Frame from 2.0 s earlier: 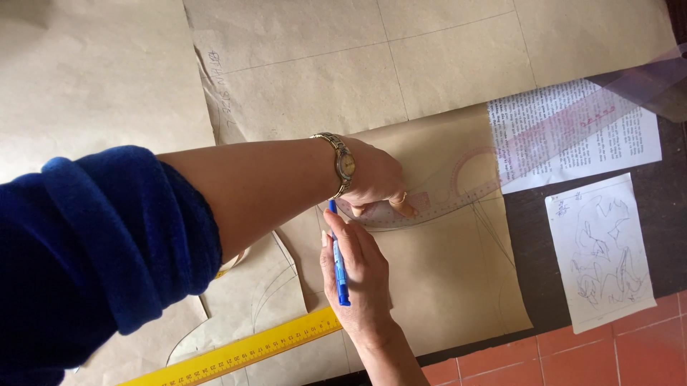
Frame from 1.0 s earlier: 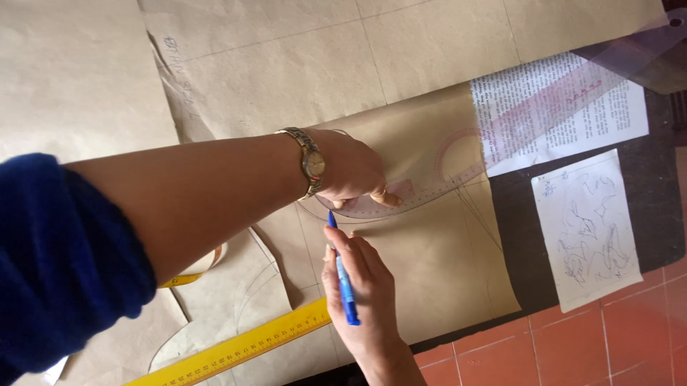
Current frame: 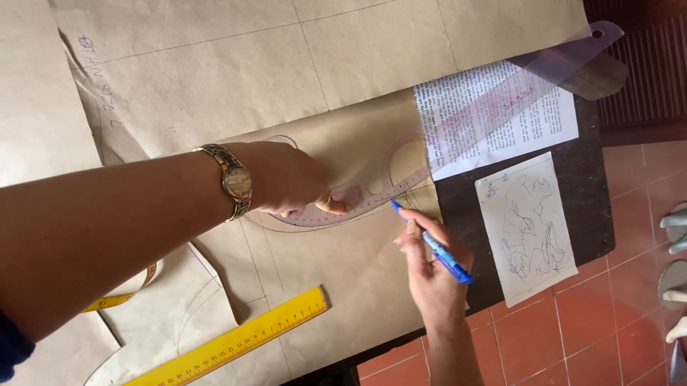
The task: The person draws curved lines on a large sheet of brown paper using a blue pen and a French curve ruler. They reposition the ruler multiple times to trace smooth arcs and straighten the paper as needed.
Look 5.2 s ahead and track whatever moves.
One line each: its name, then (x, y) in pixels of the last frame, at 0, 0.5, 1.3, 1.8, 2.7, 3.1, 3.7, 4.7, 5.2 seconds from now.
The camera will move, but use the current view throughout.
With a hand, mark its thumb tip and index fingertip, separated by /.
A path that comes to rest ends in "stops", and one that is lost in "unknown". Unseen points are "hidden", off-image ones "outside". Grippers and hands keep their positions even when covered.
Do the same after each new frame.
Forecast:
blue pen: (433, 242) (313, 290) (377, 323) (466, 258) (371, 378) outside (326, 344) (329, 370) (317, 360)
translucent pink French curve ruler: (424, 158) (424, 159) (430, 157) (465, 220) (332, 384) outside (285, 302) (306, 314) (292, 309)
yellow measuring tape: (116, 300) (116, 300) (116, 300) (116, 300) (116, 300) (116, 300) (116, 300) outside outside
left hand: (284, 189)/(343, 214) (311, 213)/(325, 214) (306, 199)/(349, 207) (336, 260)/(337, 240) outside outside outside outside (15, 319)/outside
right hand: (410, 227)/(405, 210) (303, 268)/(294, 255) (356, 306)/(345, 291) (415, 273)/(433, 229) outside outside (302, 344)/(284, 320) (301, 353)/(291, 337) (291, 350)/(278, 329)

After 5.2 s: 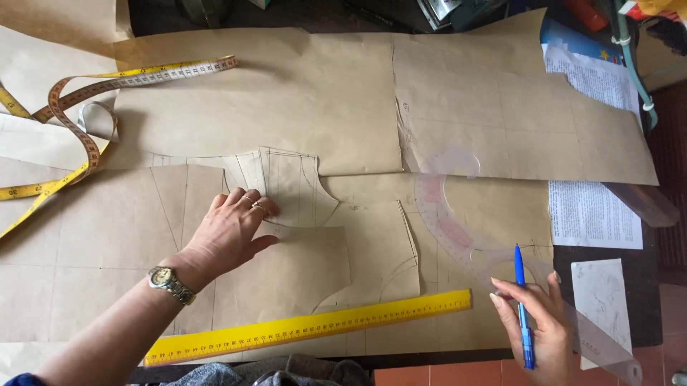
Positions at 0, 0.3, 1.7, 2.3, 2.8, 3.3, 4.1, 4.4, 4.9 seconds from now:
blue pen: (524, 307) (521, 307) (472, 282) (466, 274) (455, 264) (454, 249) (458, 245) (450, 249) (451, 248)
translucent pink French curve ruler: (507, 274) (507, 276) (456, 259) (445, 250) (439, 244) (443, 231) (434, 230) stops
yellow straight ruler: (309, 326) (309, 326) (321, 351) (323, 353) (331, 345) stops
large brown drafting paper sheet: (435, 263) (435, 263) (438, 281) stops
pale bodice pattern piece with taped dart: (338, 217) (341, 223) (351, 250) stops
brown bodice pattern piece: (172, 247) (174, 249) (191, 273) (197, 285) (200, 276) stops
left hand: (276, 241)/(272, 215) (287, 219)/(280, 200) (312, 246)/(317, 216) (300, 184)/(302, 154) (308, 216)/(311, 208) (316, 224)/(328, 208) (315, 222)/(334, 207) stops
right hand: (495, 302)/(495, 284) (491, 300)/(490, 284) (449, 282)/(447, 268) (443, 274)/(439, 261) (436, 268)/(427, 257) (438, 254)/(429, 244) (439, 251)/(435, 238) (433, 256)/(427, 242) (436, 256)/(427, 239)

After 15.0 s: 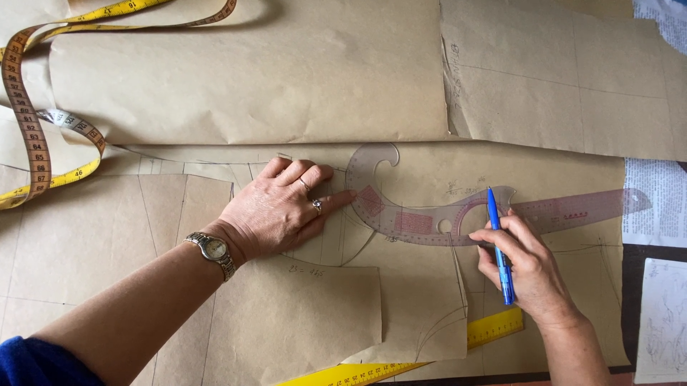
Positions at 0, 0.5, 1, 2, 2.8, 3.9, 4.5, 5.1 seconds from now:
blue pen: (500, 246) (491, 238) (436, 222) (352, 120) (330, 132) (313, 196) (316, 207) (323, 174)
translucent pink French curve ruler: (480, 221) (484, 222) (479, 219) (500, 225) stops
left hand: (327, 217)/(356, 193) (331, 220)/(359, 193) (347, 218)/(341, 221) (416, 199)/(386, 185) (417, 197)/(378, 185) (419, 201)/(392, 192) (417, 204)/(404, 196) (415, 197)/(385, 181)
right hand: (482, 248)/(474, 236) (472, 227)/(469, 205) (413, 210)/(411, 190) (345, 149)/(349, 150) (331, 162)/(336, 161) (329, 220)/(336, 211) (335, 228)/(344, 216) (331, 201)/(330, 196)

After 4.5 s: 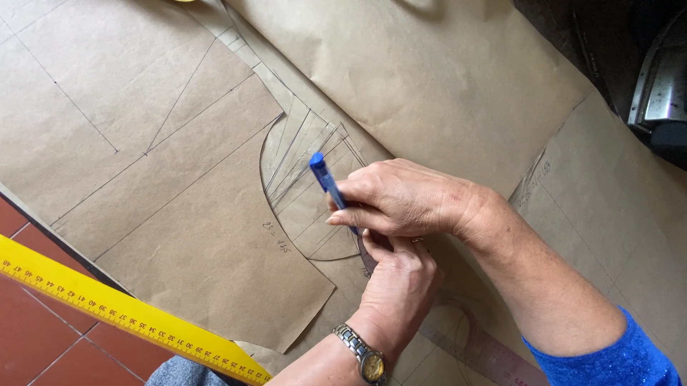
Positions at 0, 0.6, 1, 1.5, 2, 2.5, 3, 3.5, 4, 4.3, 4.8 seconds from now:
blue pen: (333, 191) (363, 168) (377, 153) (394, 138) (372, 174) (453, 320) (419, 317) (465, 369) outside (662, 144) (600, 240)
translucent pink French curve ruler: (464, 337) (464, 338) (463, 338) (464, 336) (461, 336) (452, 324) (443, 315) (458, 341) outside (663, 138) (537, 143)
left hand: (408, 263)/(402, 247) (414, 255)/(400, 221) (410, 251)/(392, 216) (412, 250)/(392, 214) (414, 258)/(398, 230) (306, 194)/(307, 185) (282, 210)/(297, 189) (275, 204)/(292, 188) (271, 201)/(290, 184) (270, 199)/(289, 183) (263, 236)/(286, 213)
right hand: (333, 222)/(347, 218) (351, 196)/(351, 192) (361, 182)/(361, 177) (375, 166)/(377, 166) (355, 209)/(351, 204) (422, 329)/(431, 301) (407, 329)/(417, 312) (438, 370)/(448, 364) outside (652, 100)/(655, 130) (567, 218)/(610, 182)

